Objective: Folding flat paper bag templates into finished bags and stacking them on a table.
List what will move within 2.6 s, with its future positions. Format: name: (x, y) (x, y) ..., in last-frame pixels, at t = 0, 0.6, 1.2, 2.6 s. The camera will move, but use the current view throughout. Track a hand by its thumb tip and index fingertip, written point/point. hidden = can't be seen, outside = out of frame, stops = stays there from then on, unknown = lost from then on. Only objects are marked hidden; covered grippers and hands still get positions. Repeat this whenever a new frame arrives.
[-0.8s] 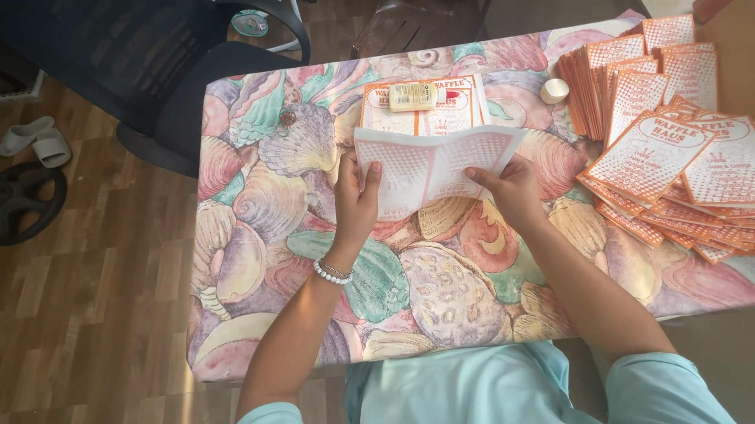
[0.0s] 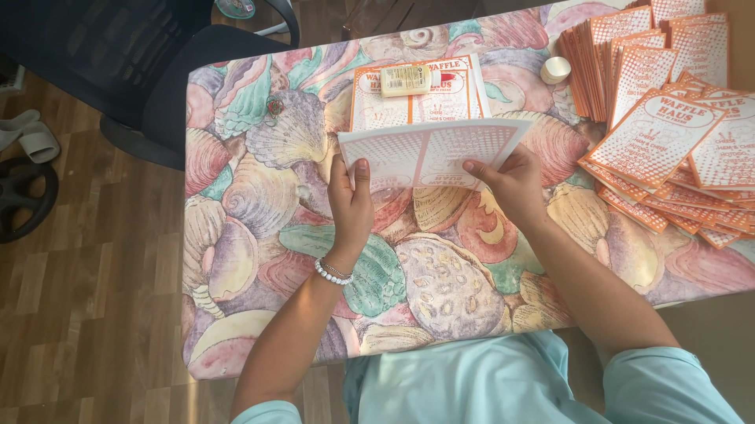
right hand: (461, 168)/(475, 147) (466, 165)/(481, 147) (464, 166)/(478, 147) (466, 137)/(506, 88)

